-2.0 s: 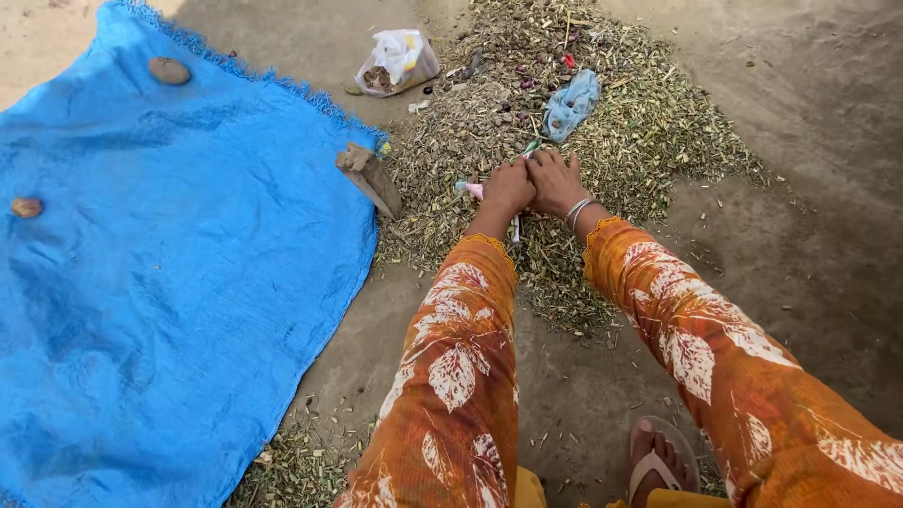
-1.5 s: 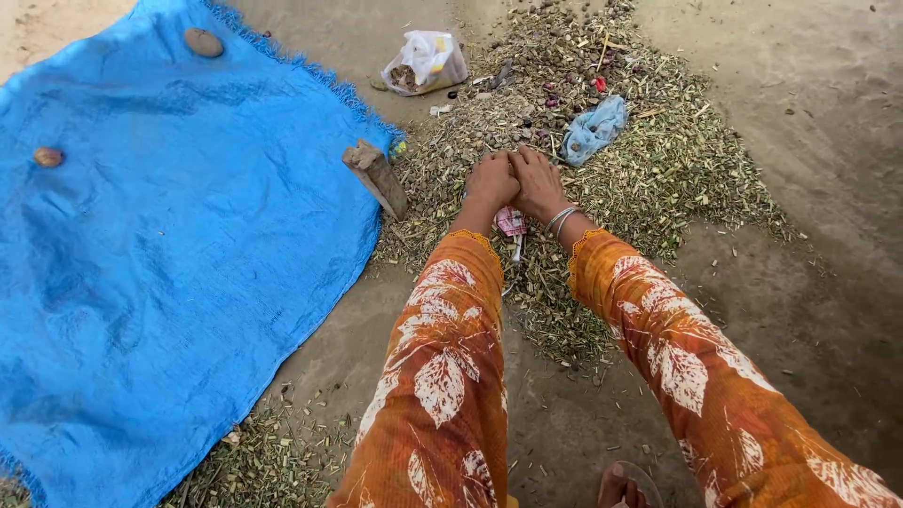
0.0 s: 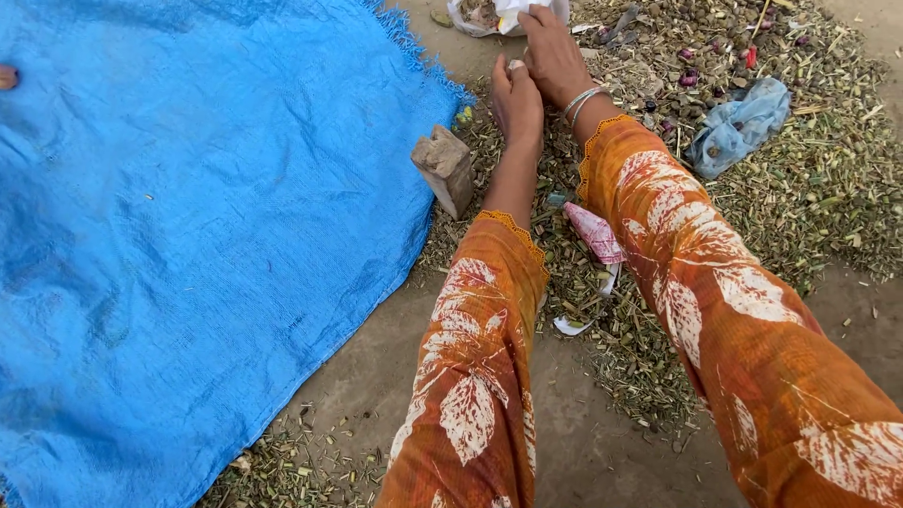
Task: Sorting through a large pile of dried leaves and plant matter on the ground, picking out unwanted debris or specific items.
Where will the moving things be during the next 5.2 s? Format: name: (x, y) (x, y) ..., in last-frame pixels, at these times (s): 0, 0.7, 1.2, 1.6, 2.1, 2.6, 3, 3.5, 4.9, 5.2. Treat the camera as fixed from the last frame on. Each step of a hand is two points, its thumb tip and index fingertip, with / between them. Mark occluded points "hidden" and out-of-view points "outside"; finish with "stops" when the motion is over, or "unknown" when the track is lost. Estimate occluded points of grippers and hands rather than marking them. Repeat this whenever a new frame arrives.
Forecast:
white plastic bag: (505, 14) (583, 88) (648, 191) (652, 199) (613, 183) (391, 198) (329, 188) (328, 170) (339, 194) (339, 194)
crumpled blue plastic bag: (741, 127) (741, 127) (741, 127) (741, 127) (741, 127) (741, 127) (741, 127) (741, 127) (741, 127) (719, 134)
green foil wrapper: hidden (637, 241) (637, 241) (637, 241) (637, 241) (637, 241) (637, 241) (637, 241) (637, 241) (642, 215)
left hand: (516, 61)/(500, 53) (550, 111)/(536, 103) (628, 176)/(593, 128) (598, 171)/(595, 138) (552, 135)/(546, 99) (375, 167)/(361, 137) (330, 181)/(310, 159) (335, 176)/(316, 163) (594, 194)/(592, 175) (609, 234)/(582, 198)
right hand: (530, 45)/(522, 10) (603, 92)/(639, 73) (671, 143)/(656, 148) (692, 158)/(672, 156) (676, 133)/(645, 122) (427, 131)/(419, 116) (344, 130)/(340, 132) (343, 128)/(341, 129) (654, 191)/(655, 173) (674, 191)/(686, 162)

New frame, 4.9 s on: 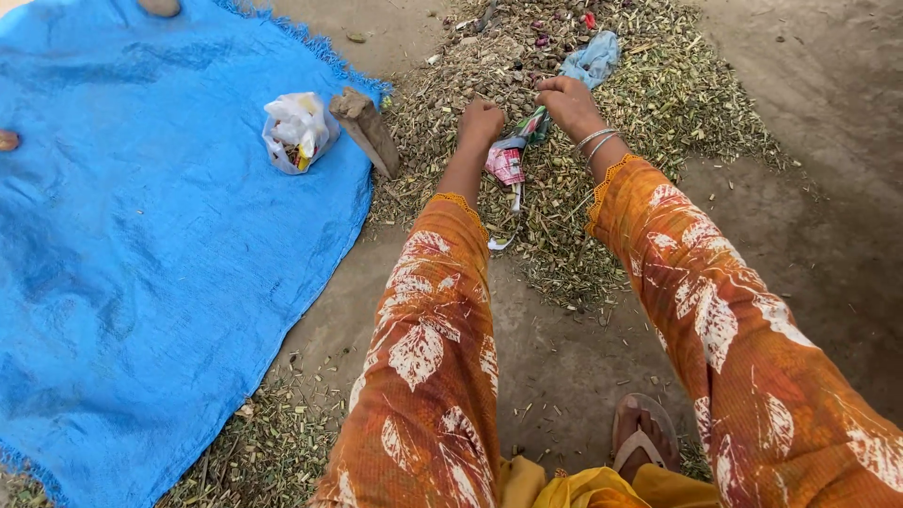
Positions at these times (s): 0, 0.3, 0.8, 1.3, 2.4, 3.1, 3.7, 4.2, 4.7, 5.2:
crumpled blue plastic bag: (591, 61) (587, 55) (590, 47) (563, 94) (538, 129) (532, 142) (505, 131) (506, 137) (501, 131) (496, 103)
pink and white wrapper: (504, 164) (504, 164) (475, 160) hidden hidden hidden hidden hidden hidden hidden
green foil wrapper: (531, 128) (533, 117) (533, 116) (525, 134) hidden (508, 143) hidden hidden hidden hidden
left hand: (497, 114)/(495, 103) (517, 145)/(493, 123) (522, 149)/(511, 121) (516, 145)/(506, 137) (522, 136)/(505, 141) (519, 144)/(482, 142) (487, 133)/(471, 135) (478, 135)/(483, 139) (468, 131)/(493, 129) (462, 102)/(484, 98)
right hand: (538, 98)/(539, 88) (557, 100)/(563, 78) (559, 97)/(583, 45) (536, 130)/(543, 125) (526, 148)/(541, 134) (528, 151)/(554, 132) (499, 140)/(514, 130) (513, 125)/(525, 123) (505, 119)/(507, 116) (503, 89)/(503, 82)

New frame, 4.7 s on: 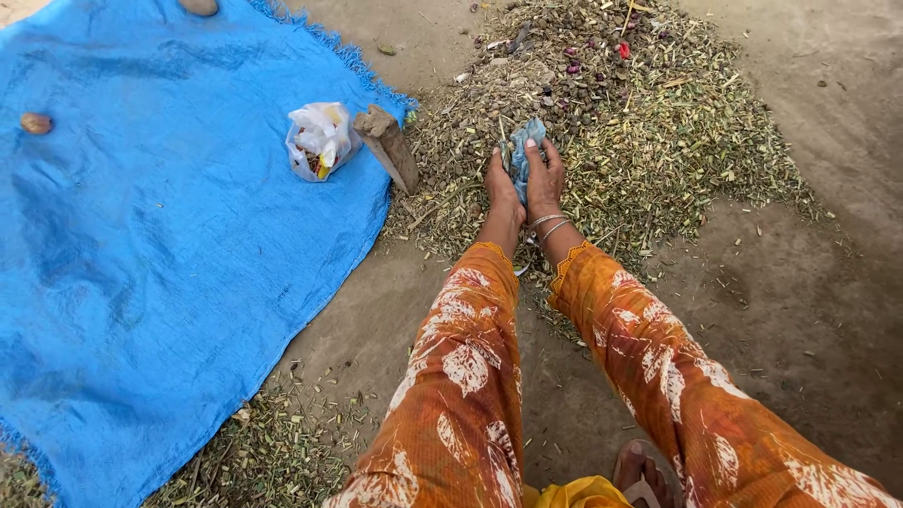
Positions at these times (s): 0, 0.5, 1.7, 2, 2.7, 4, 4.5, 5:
crumpled blue plastic bag: (525, 150) (523, 123) (404, 75) (322, 87) (247, 147) (208, 128) stops
pink and white wrapper: hidden hidden hidden hidden hidden (280, 161) (201, 146) (241, 159)
green foil wrapper: hidden hidden (379, 78) (309, 108) (220, 171) (189, 194) stops
left hand: (494, 147)/(517, 147) (490, 120)/(511, 117) (361, 77)/(384, 55) (287, 112)/(305, 87) (202, 184)/(210, 151) (245, 163)/(278, 165) (178, 164)/(188, 157) (291, 142)/(296, 132)
right hand: (531, 140)/(532, 136) (532, 111)/(531, 104) (408, 52)/(397, 41) (323, 78)/(319, 76) (254, 100)/(258, 110) (270, 140)/(285, 162) (234, 131)/(248, 142) (314, 158)/(308, 159)

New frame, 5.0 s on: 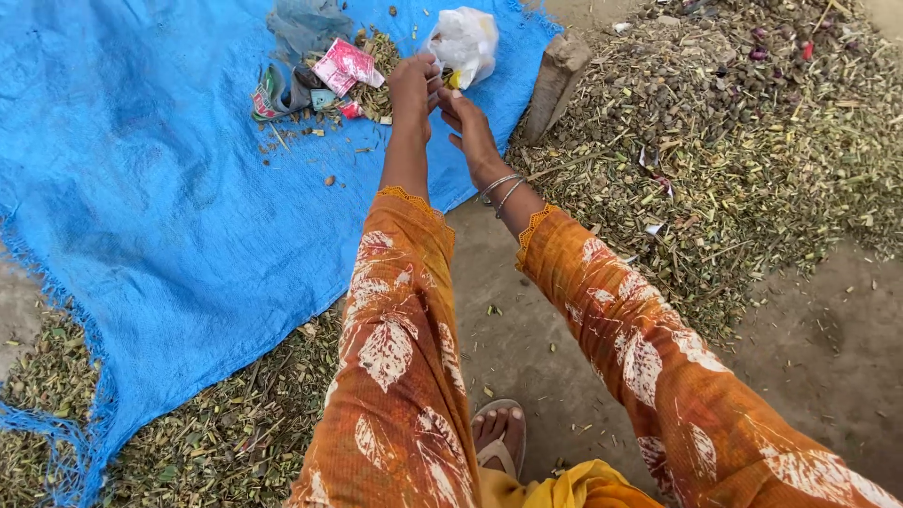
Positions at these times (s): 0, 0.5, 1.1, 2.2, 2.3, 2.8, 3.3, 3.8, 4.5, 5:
red and white wrapper strip: hidden (672, 171) (672, 171) (698, 189) (699, 197) (699, 187) (697, 184) (725, 157) (688, 130) (576, 97)
left hand: (424, 63)/(430, 53) (568, 138)/(579, 135) (627, 178)/(620, 156) (682, 208)/(689, 190) (683, 215)/(690, 201) (666, 204)/(664, 183) (672, 204)/(673, 190) (687, 165)/(690, 166) (647, 144)/(647, 146) (544, 120)/(546, 122)
right hand: (457, 91)/(441, 88) (630, 169)/(622, 157) (686, 201)/(705, 187) (693, 211)/(705, 202) (692, 222)/(703, 215) (702, 217)/(726, 208) (698, 210)/(717, 201) (716, 173)/(723, 167) (672, 149)/(684, 137) (562, 122)/(570, 106)

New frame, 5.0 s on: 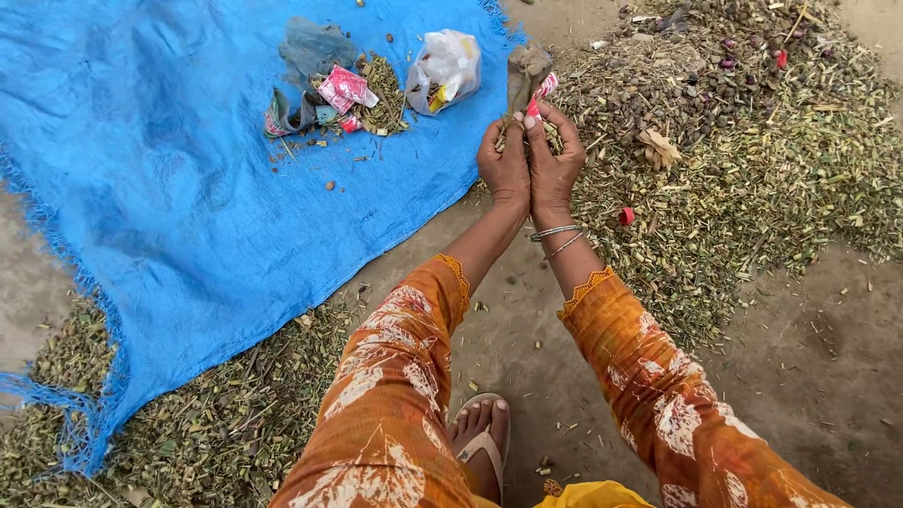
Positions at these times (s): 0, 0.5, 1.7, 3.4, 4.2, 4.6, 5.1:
red and white wrapper strip: (540, 95) (394, 76) (387, 108) (416, 84) stops
left hand: (515, 119)/(518, 121) (381, 101)/(389, 100) (364, 104)/(374, 111) (620, 41)/(615, 41) (629, 131)/(613, 99) (674, 135)/(659, 105) (667, 132)/(670, 99)
right hand: (528, 119)/(537, 104) (388, 95)/(395, 84) (393, 126)/(386, 119) (684, 86)/(673, 64) (785, 179)/(814, 143) (753, 169)/(782, 142) (743, 143)/(761, 109)

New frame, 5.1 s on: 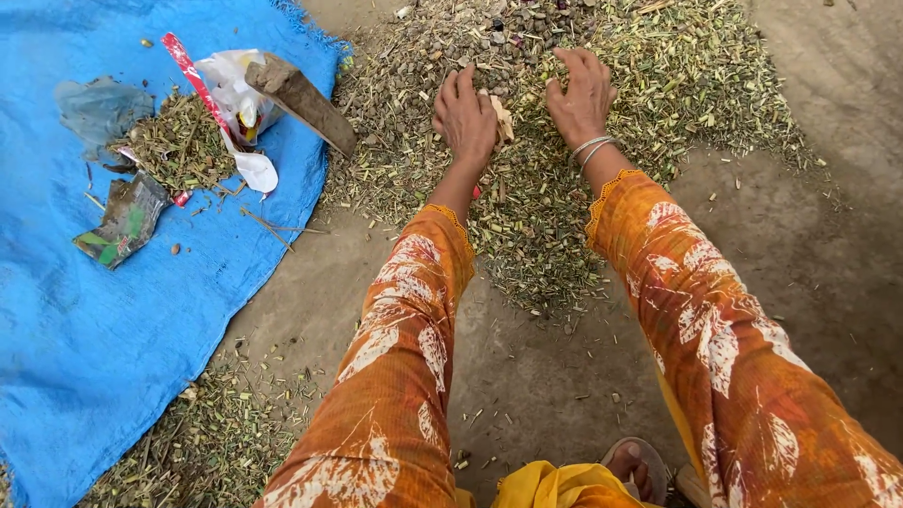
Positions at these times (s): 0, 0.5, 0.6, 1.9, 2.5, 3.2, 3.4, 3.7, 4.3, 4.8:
handful of dried leaves: hidden hidden hidden (480, 111) (459, 108) (460, 127) (452, 126) (438, 110) (377, 55) (253, 71)
left hand: (484, 98)/(475, 66) (496, 117)/(494, 99) (486, 118)/(488, 103) (473, 119)/(471, 106) (458, 114)/(458, 101) (424, 127)/(438, 110) (415, 126)/(429, 106) (396, 108)/(407, 88) (327, 50)/(333, 26) (188, 68)/(206, 55)
right hand: (552, 88)/(554, 51) (516, 110)/(513, 91) (529, 103)/(527, 86) (485, 111)/(485, 102) (468, 106)/(467, 101) (475, 89)/(457, 94) (467, 87)/(449, 90) (451, 71)/(428, 70) (389, 6)/(378, 15) (261, 10)/(257, 23)

